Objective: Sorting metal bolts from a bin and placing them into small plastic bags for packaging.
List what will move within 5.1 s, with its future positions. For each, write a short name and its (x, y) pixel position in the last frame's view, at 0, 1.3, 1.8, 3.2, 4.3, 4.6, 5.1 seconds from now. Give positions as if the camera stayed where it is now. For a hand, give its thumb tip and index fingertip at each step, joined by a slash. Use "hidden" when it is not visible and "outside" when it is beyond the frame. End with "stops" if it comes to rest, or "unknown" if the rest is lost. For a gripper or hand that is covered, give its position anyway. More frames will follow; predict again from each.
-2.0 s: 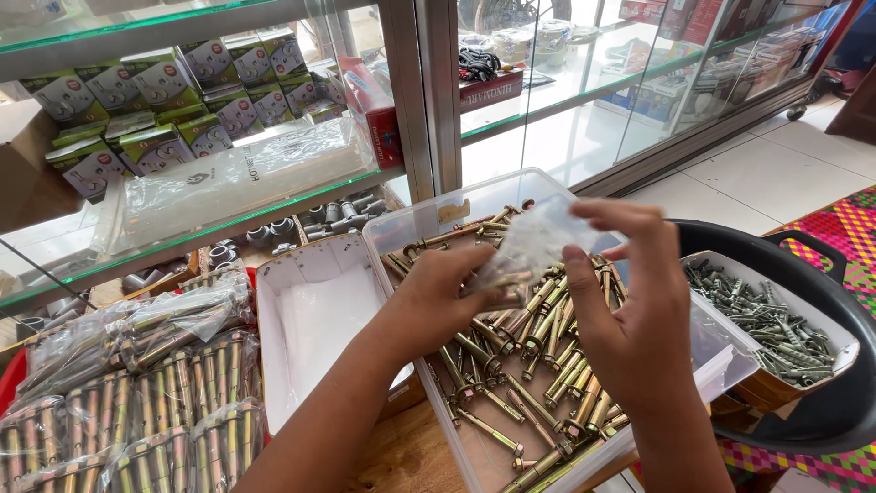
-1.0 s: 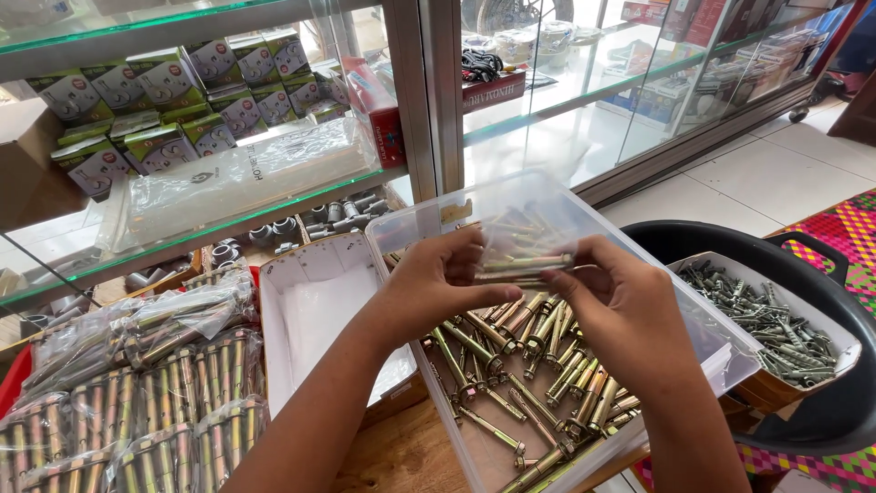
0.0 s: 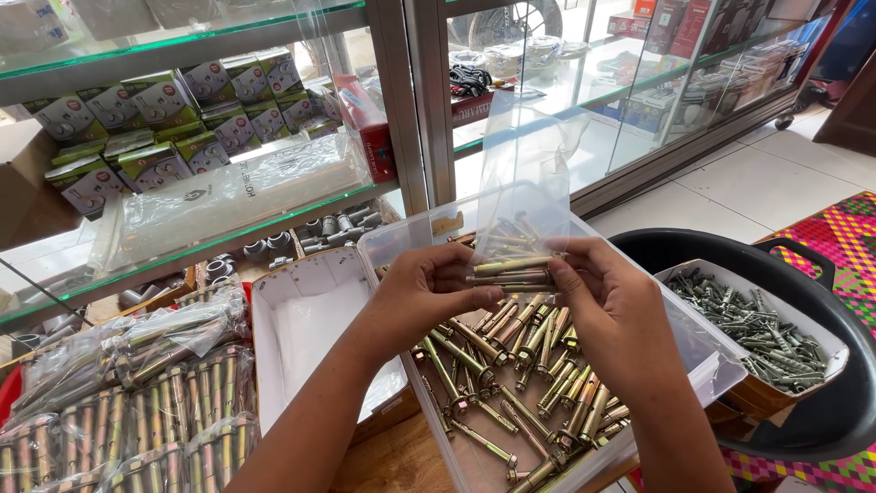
clear plastic bag of bolts: (517, 226) (453, 227) (455, 230) (524, 285) (490, 304) (484, 300) (502, 289)
gold anchor bolt: hidden hidden hidden (566, 260) (521, 290) (518, 287) (515, 282)
left hand: (499, 301)/(494, 278) (476, 270)/(474, 252) (477, 272)/(472, 267) (510, 318)/(505, 322) (493, 299)/(494, 312) (475, 285)/(491, 284) (510, 309)/(503, 293)
right hand: (552, 269)/(539, 249) (567, 464)/(553, 429) (555, 423)/(526, 416) (576, 263)/(602, 257) (515, 318)/(537, 300) (497, 342)/(507, 314) (547, 265)/(550, 260)

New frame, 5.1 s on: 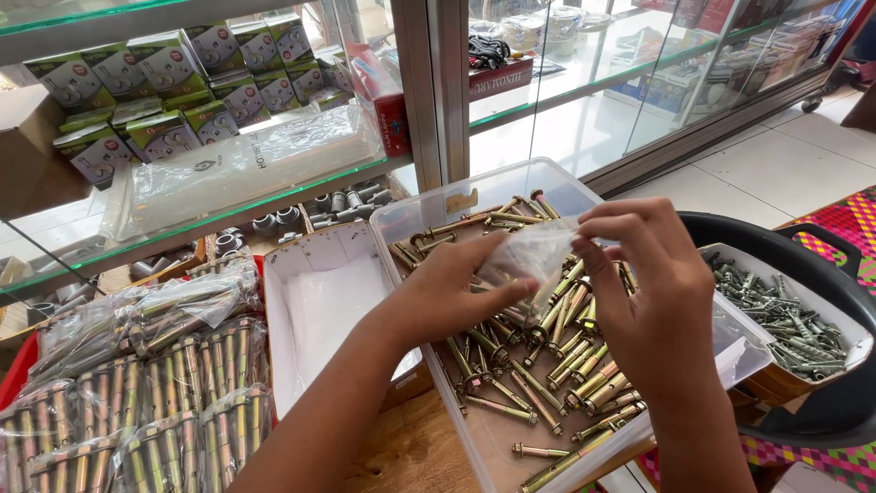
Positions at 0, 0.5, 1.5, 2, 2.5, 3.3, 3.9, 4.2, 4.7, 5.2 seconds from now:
clear plastic bag of bolts: (527, 264) (514, 251) (560, 253) (542, 262) (518, 255) (510, 275) (524, 244) (517, 252) (515, 262) (525, 252)
left hand: (535, 285)/(525, 270) (520, 286)/(524, 257) (527, 304)/(504, 283) (528, 309)/(523, 290) (517, 271)/(524, 260) (520, 286)/(525, 259) (520, 262)/(525, 256) (514, 254)/(519, 262) (493, 233)/(511, 241) (493, 225)/(496, 204)
right hand: (578, 240)/(581, 235) (571, 257)/(612, 177) (555, 276)/(559, 252) (570, 267)/(563, 244) (534, 303)/(539, 294) (547, 288)/(552, 266) (547, 274)/(554, 286) (526, 308)/(569, 250) (532, 312)/(522, 262) (557, 286)/(543, 271)

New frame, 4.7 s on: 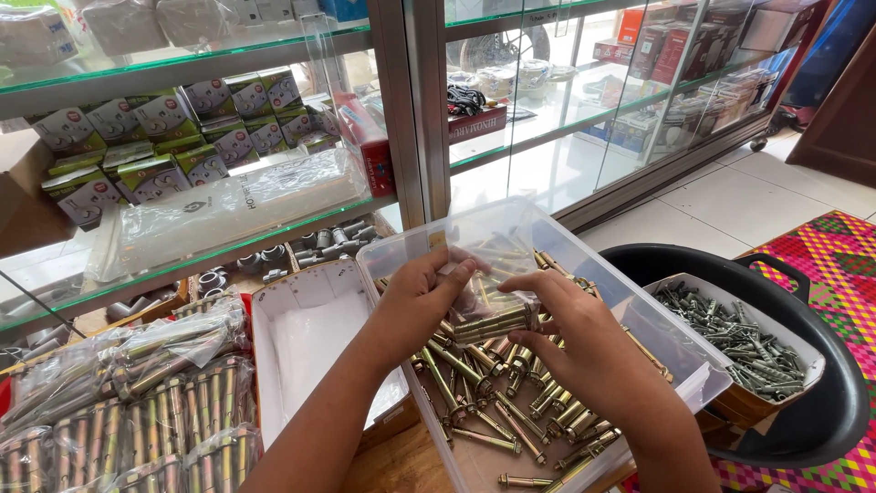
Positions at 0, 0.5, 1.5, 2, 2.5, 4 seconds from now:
clear plastic bag of bolts: (493, 294) (501, 285) (505, 295) (521, 291) (531, 278) (134, 404)
left hand: (471, 267)/(488, 274) (471, 260)/(473, 241) (513, 320)/(502, 292) (527, 324)/(522, 286) (518, 279)/(523, 267) (134, 435)/(132, 402)
right hand: (510, 341)/(499, 294) (531, 316)/(518, 302) (530, 306)/(529, 286) (549, 294)/(539, 267) (554, 286)/(554, 261) (174, 418)/(167, 385)

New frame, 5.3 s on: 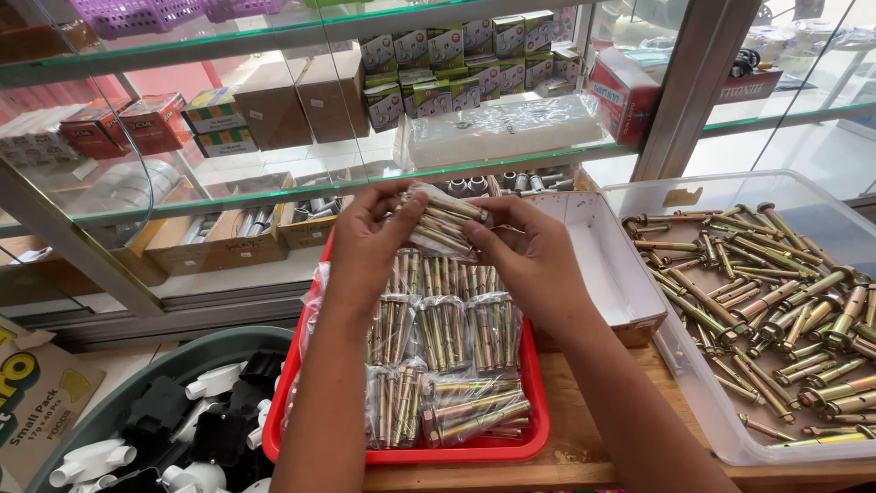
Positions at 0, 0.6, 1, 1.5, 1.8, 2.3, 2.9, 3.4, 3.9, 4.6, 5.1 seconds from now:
clear plastic bag of bolts: (439, 222) (433, 246) (428, 259) (411, 253) (319, 297) (324, 301) (339, 307) stops
small clear plastic bag: hidden hidden hidden hidden hidden hidden (567, 267) (601, 311) (838, 281) (758, 271) (781, 272)
left hand: (427, 200)/(416, 183) (429, 265)/(415, 242) (448, 286)/(431, 269) (423, 270)/(410, 269) (337, 298)/(319, 290) (358, 323)/(339, 269) (373, 324)/(356, 264) (481, 360)/(470, 289) (750, 302)/(757, 281) (676, 242)/(685, 248) (673, 235)/(681, 230)
right hand: (467, 229)/(465, 203) (464, 237)/(467, 207) (450, 248)/(448, 224) (434, 260)/(429, 215) (338, 286)/(322, 266) (447, 238)/(435, 239) (587, 265)/(569, 246) (621, 311)/(648, 319) (839, 310)/outside outside (861, 297)/(861, 241)

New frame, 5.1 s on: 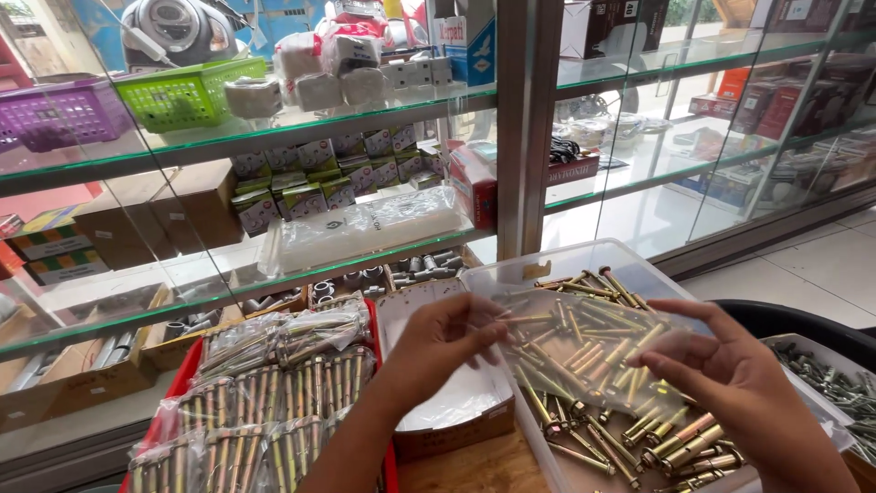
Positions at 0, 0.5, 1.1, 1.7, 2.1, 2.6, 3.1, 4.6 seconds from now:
small clear plastic bag: (589, 349) (605, 356) (574, 340) (573, 345) (529, 295) (572, 318) (533, 275) (543, 284)
left hand: (497, 328)/(506, 320) (602, 397)/(579, 378) (559, 363)/(550, 377) (603, 404)/(595, 391) (604, 354)/(669, 316) (575, 346)/(588, 283) (556, 286)/(534, 248) (575, 303)/(546, 245)
right hand: (649, 364)/(644, 310) (622, 375)/(644, 384) (590, 378)/(621, 375) (608, 374)/(607, 370) (602, 375)/(609, 333) (680, 338)/(671, 338) (605, 309)/(609, 304) (606, 246)/(617, 239)

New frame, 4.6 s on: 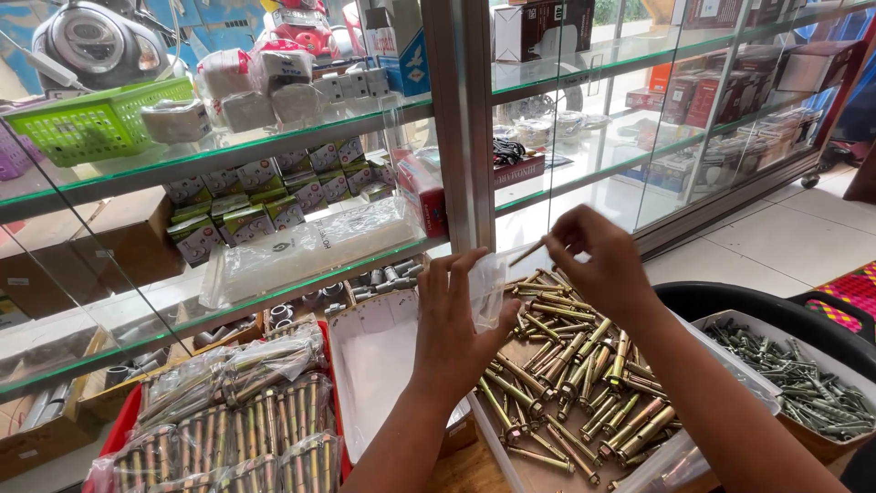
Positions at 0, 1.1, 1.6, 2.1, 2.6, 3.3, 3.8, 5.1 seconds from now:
small clear plastic bag: (485, 290) (480, 297) (460, 302) (498, 301) (470, 291) (450, 270) (476, 273) (455, 284)
gold anchor bolt: hidden hidden hidden hidden hidden hidden (531, 251) (484, 293)
left hand: (516, 306)/(483, 251) (493, 302)/(486, 276) (455, 268)/(469, 267) (485, 253)/(493, 240) (454, 262)/(449, 243) (464, 282)/(439, 247) (482, 286)/(482, 280) (467, 277)/(474, 279)
right hand: (545, 246)/(555, 238) (492, 298)/(490, 297) (532, 311)/(540, 314) (529, 333)/(537, 327) (525, 323)/(534, 317) (507, 316)/(519, 309) (526, 270)/(535, 248) (497, 288)/(487, 280)

